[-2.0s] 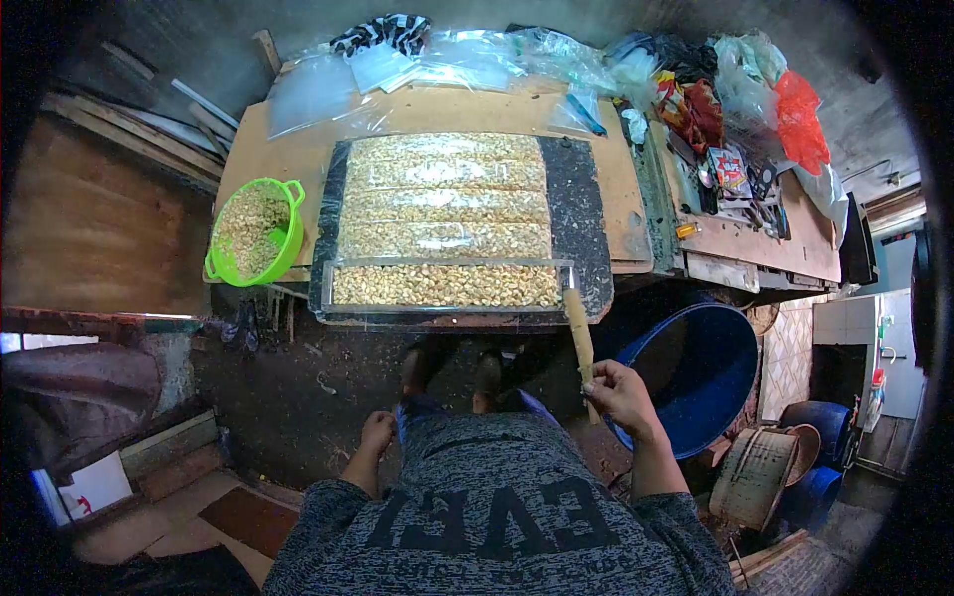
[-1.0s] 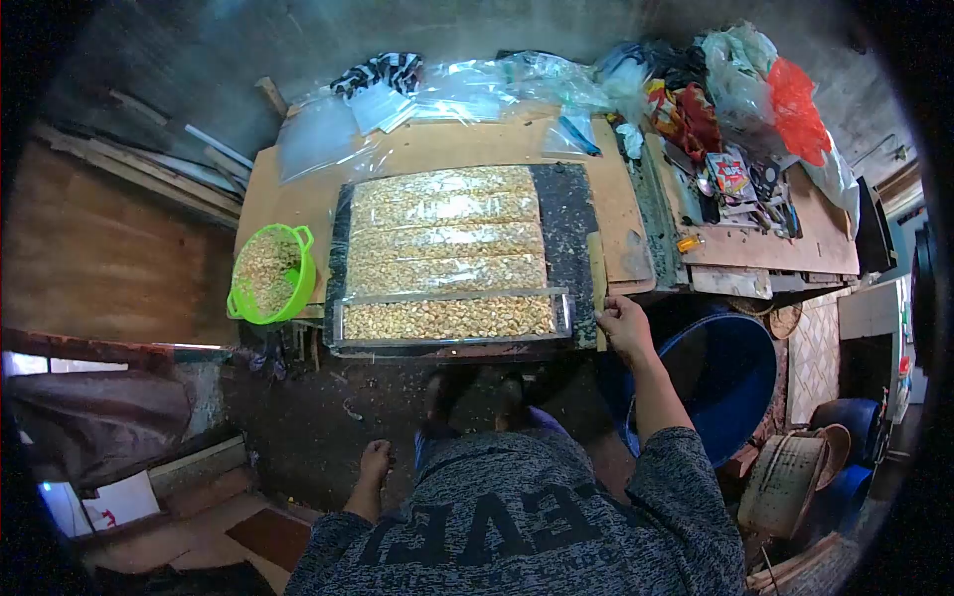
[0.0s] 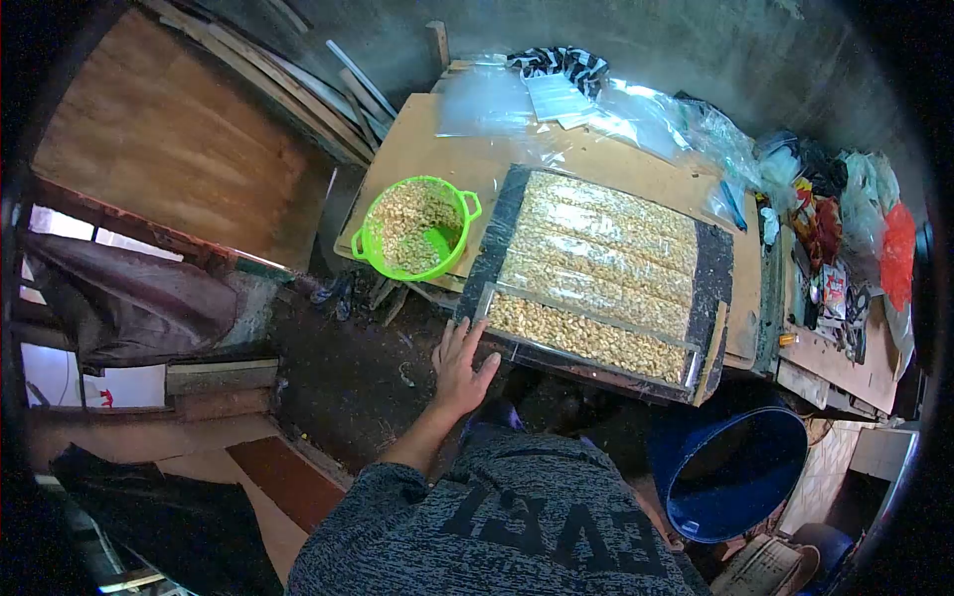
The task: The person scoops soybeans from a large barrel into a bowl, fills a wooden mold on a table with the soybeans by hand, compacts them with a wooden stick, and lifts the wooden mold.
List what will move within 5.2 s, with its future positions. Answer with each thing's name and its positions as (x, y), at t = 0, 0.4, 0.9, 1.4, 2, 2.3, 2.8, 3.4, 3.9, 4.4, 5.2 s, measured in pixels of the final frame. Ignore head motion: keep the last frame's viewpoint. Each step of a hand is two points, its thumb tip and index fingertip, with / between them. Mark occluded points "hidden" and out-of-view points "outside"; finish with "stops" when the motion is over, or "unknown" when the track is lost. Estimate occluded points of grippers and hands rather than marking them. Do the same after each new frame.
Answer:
clear plastic wrapping sheet: (575, 368) (575, 368) (581, 366) (583, 368) (588, 368) (587, 372) (579, 372) (576, 364) (573, 365) (573, 369) (581, 350)
left hand: (495, 357)/(480, 320) (502, 347)/(489, 308) (516, 372)/(517, 327) (504, 390)/(515, 350) (473, 369)/(479, 339) (493, 352)/(490, 312) (509, 358)/(505, 316) (512, 358)/(505, 315) (512, 357)/(505, 315) (507, 362)/(504, 315) (496, 320)/(501, 312)
right hand: (600, 490)/(595, 482) (595, 493)/(590, 488) (591, 466)/(599, 467) (474, 337)/(477, 300) (496, 346)/(505, 306) (514, 353)/(523, 313) (675, 398)/(708, 383) (637, 398)/(667, 368) (639, 400)/(663, 370) (636, 399)/(674, 367) (672, 381)/(677, 364)

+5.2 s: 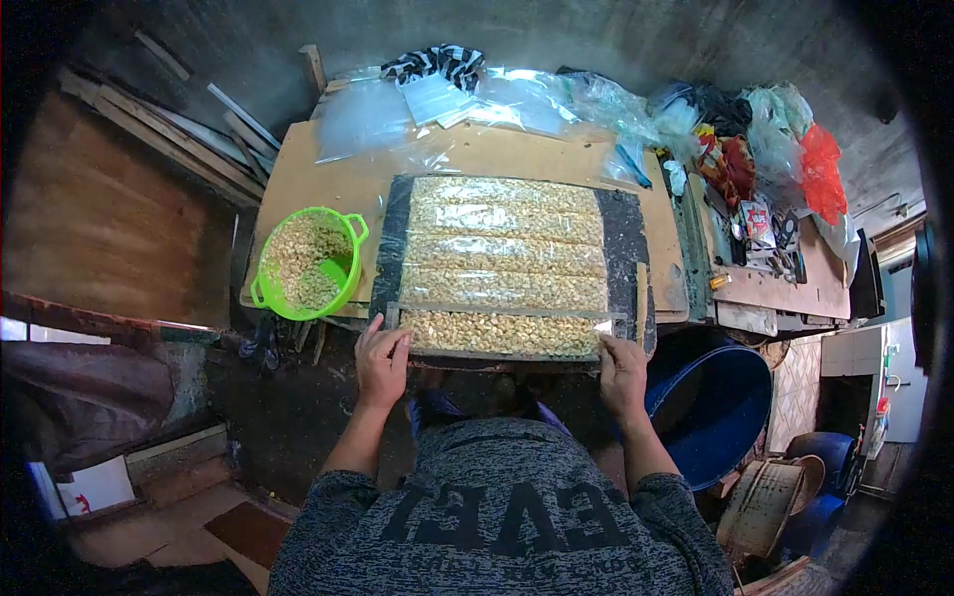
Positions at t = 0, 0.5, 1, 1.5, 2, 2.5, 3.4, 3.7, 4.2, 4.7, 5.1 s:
left hand: (406, 338)/(409, 330) (406, 331)/(405, 320) (405, 330)/(402, 311) (497, 389)/(504, 355) (461, 370)/(449, 329) (430, 386)/(411, 345) (420, 372)/(400, 326) (426, 352)/(416, 305) (494, 345)/(494, 305) (534, 347)/(539, 318) (535, 345)/(543, 325)
right hand: (605, 354)/(605, 337) (606, 340)/(611, 318) (575, 376)/(583, 348) (567, 370)/(579, 336) (542, 366)/(551, 330) (411, 356)/(407, 320) (427, 349)/(414, 328) (442, 360)/(427, 336) (612, 358)/(622, 329) (599, 345)/(599, 322) (602, 334)/(620, 300)

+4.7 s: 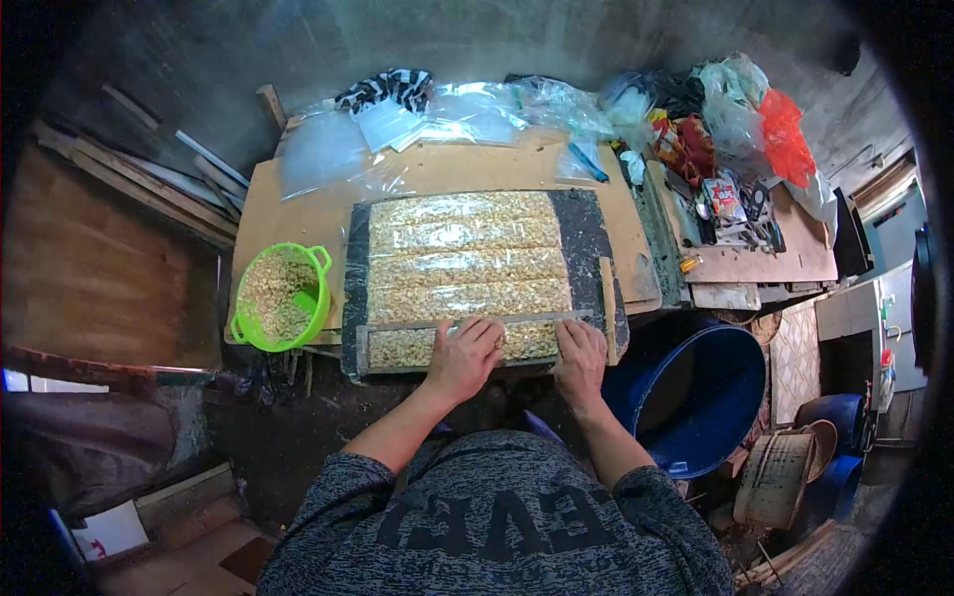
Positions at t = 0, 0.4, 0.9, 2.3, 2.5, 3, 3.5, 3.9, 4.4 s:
left hand: (498, 354)/(499, 325) (499, 352)/(505, 331) (490, 359)/(502, 334) (385, 358)/(389, 350) (385, 359)/(389, 350) (461, 374)/(464, 346) (486, 390)/(494, 357) (485, 390)/(490, 355) unknown
right hand: (566, 344)/(562, 321) (565, 333)/(577, 298) (553, 352)/(553, 330) (535, 358)/(532, 339) (515, 355)/(514, 333) (507, 373)/(507, 346) (557, 357)/(552, 341) (539, 443)/(530, 425) (575, 426)/(561, 412)

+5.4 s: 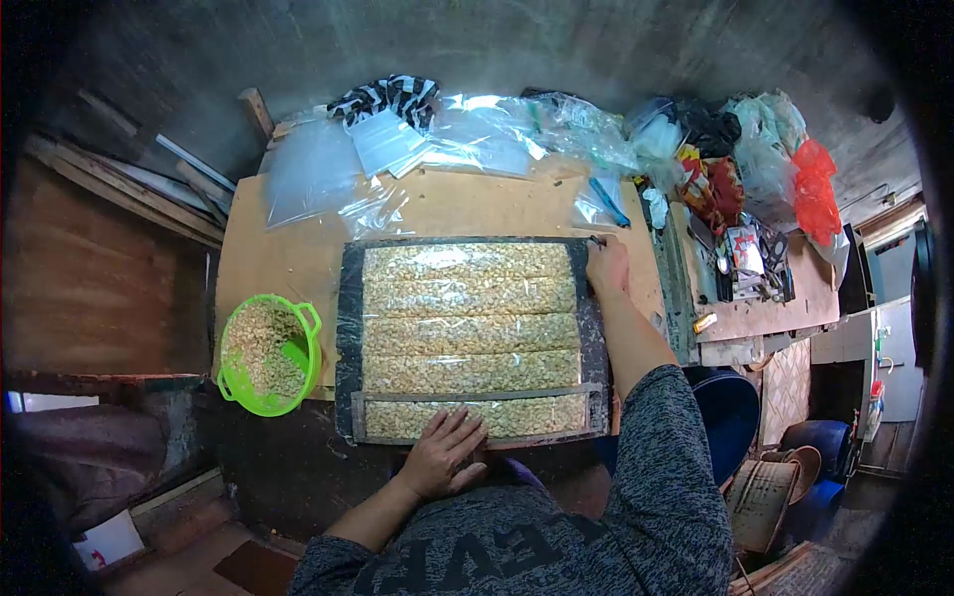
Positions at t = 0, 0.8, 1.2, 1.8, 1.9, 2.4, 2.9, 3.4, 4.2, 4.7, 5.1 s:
small dark pin tool: (598, 241) (597, 241) (613, 292) (532, 431) (519, 432) (483, 429) (488, 430) (569, 435) (593, 429) (577, 418) (589, 424)
left hand: (482, 465)/(484, 426) (483, 464)/(485, 426) (485, 464)/(485, 426) (479, 463)/(482, 432) (478, 464)/(480, 434) (475, 462)/(478, 434) (476, 464)/(476, 434) (488, 467)/(483, 435) (552, 466)/(564, 434) stops
right hand: (591, 245)/(602, 240) (597, 245)/(596, 236) (616, 296)/(613, 289) (537, 438)/(540, 428) (526, 439)/(528, 429) (490, 438)/(489, 426) (491, 445)/(494, 431) (573, 442)/(575, 433) (594, 440)/(600, 430) (580, 429)/(583, 419) (593, 434)/(596, 424)

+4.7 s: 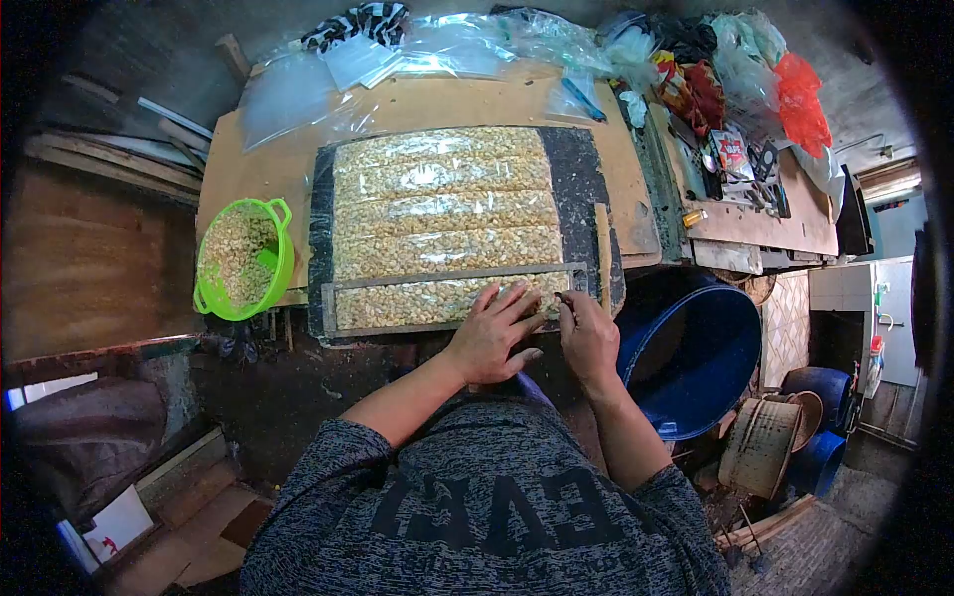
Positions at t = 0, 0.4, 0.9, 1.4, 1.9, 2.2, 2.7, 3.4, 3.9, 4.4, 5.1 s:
small dark pin tool: (560, 295) (574, 299) (560, 299) (531, 298) (505, 298) (497, 303) (502, 302) (422, 306) (405, 307) (385, 312) (376, 309)
left hand: (537, 353)/(545, 312) (544, 349)/(549, 307) (521, 357)/(521, 315) (513, 358)/(514, 316) (484, 361)/(483, 317) (484, 361)/(482, 317) (425, 357)/(423, 318) (408, 362)/(407, 322) (382, 363)/(378, 327) (378, 365)/(375, 327) (362, 364)/(357, 327)
right hand: (565, 308)/(568, 296) (580, 311)/(582, 299) (567, 312)/(570, 299) (540, 310)/(541, 298) (513, 311)/(515, 299) (507, 316)/(507, 302) (509, 315)/(513, 302) (432, 319)/(429, 307) (415, 318)/(413, 305) (398, 323)/(391, 311) (387, 318)/(382, 307)

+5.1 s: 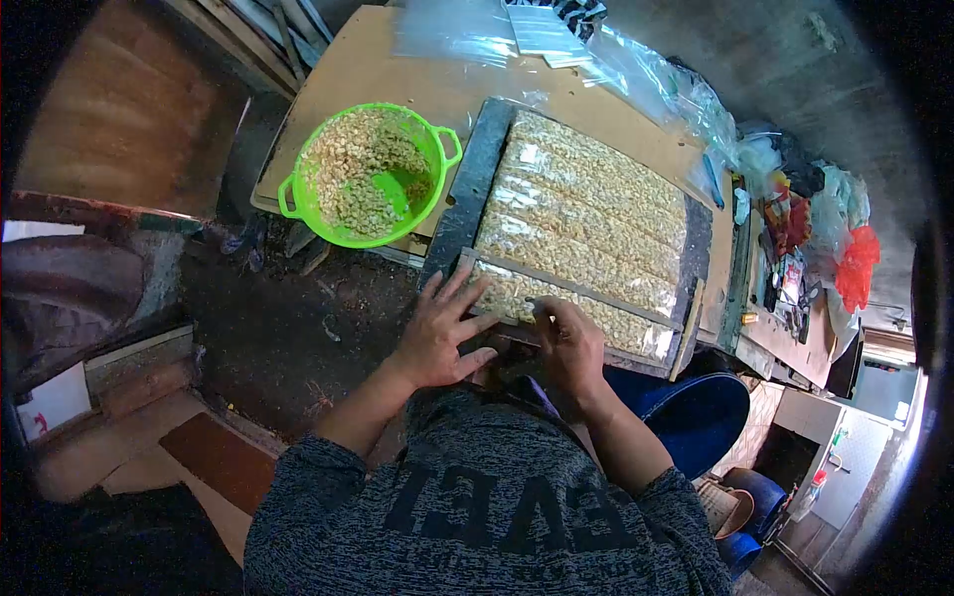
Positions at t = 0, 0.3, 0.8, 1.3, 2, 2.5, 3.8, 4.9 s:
small dark pin tool: (532, 302) (509, 297) (486, 298) (498, 277) (556, 313) (663, 344) (656, 356) (561, 346)
right hand: (540, 316)/(542, 304) (520, 311)/(521, 299) (501, 324)/(498, 295) (510, 301)/(508, 278) (563, 327)/(567, 314) (663, 357)/(667, 348) (660, 367)/(664, 358) (568, 361)/(573, 348)

